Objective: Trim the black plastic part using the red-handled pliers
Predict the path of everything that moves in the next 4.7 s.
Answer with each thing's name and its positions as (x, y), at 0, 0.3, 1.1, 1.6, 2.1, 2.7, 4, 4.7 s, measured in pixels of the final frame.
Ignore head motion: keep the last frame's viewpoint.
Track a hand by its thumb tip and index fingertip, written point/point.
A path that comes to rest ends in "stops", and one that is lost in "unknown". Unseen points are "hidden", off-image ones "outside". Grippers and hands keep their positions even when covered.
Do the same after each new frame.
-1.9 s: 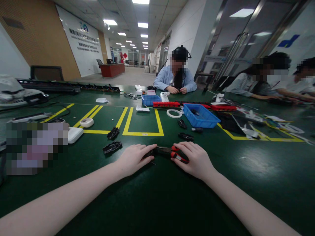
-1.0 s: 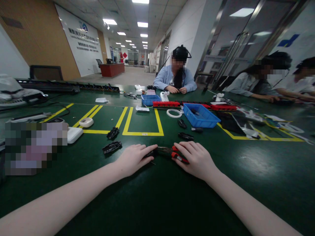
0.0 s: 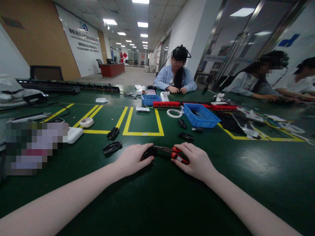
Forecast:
left hand: (152, 156)/(154, 145) (152, 154)/(154, 147) (151, 155)/(156, 144) (149, 154)/(156, 149) (149, 152)/(156, 149) (150, 154)/(156, 151) (150, 156)/(156, 150) (150, 153)/(156, 147)

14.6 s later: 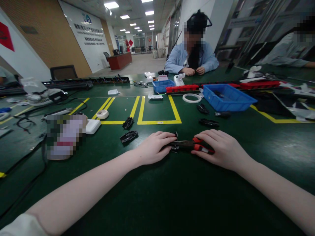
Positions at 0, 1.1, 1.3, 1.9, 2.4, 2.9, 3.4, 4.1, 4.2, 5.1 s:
left hand: (172, 147)/(180, 140) (174, 142)/(178, 141) (174, 143)/(178, 141) (173, 145)/(178, 140) (174, 146)/(179, 142) (175, 149)/(177, 134) (176, 152)/(178, 134) (175, 155)/(177, 136) stops

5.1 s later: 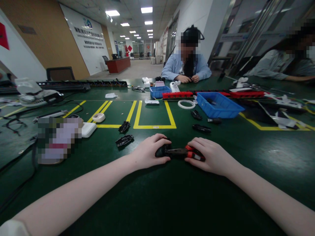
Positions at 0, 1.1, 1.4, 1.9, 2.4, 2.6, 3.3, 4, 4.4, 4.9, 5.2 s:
left hand: (169, 159)/(173, 144) (169, 160)/(173, 144) (169, 160)/(173, 144) (169, 159)/(172, 144) (170, 158)/(172, 143) (170, 157)/(172, 143) (168, 154)/(165, 148) (168, 154)/(163, 150) (166, 155)/(163, 148) (166, 152)/(171, 145) (166, 151)/(170, 145)
right hand: (186, 158)/(187, 149) (187, 158)/(187, 149) (187, 158)/(187, 149) (187, 157)/(187, 148) (187, 157)/(188, 146) (187, 157)/(188, 145) (187, 155)/(189, 145) (188, 154)/(189, 145) (187, 154)/(190, 145) (188, 154)/(189, 145) (187, 153)/(188, 142)

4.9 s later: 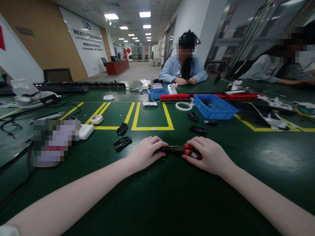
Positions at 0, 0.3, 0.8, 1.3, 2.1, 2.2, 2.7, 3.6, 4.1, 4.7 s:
right hand: (185, 155)/(186, 146) (184, 154)/(185, 143) (185, 153)/(184, 143) (189, 154)/(186, 139) (189, 154)/(191, 142) (189, 153)/(191, 142) (189, 155)/(190, 144) stops

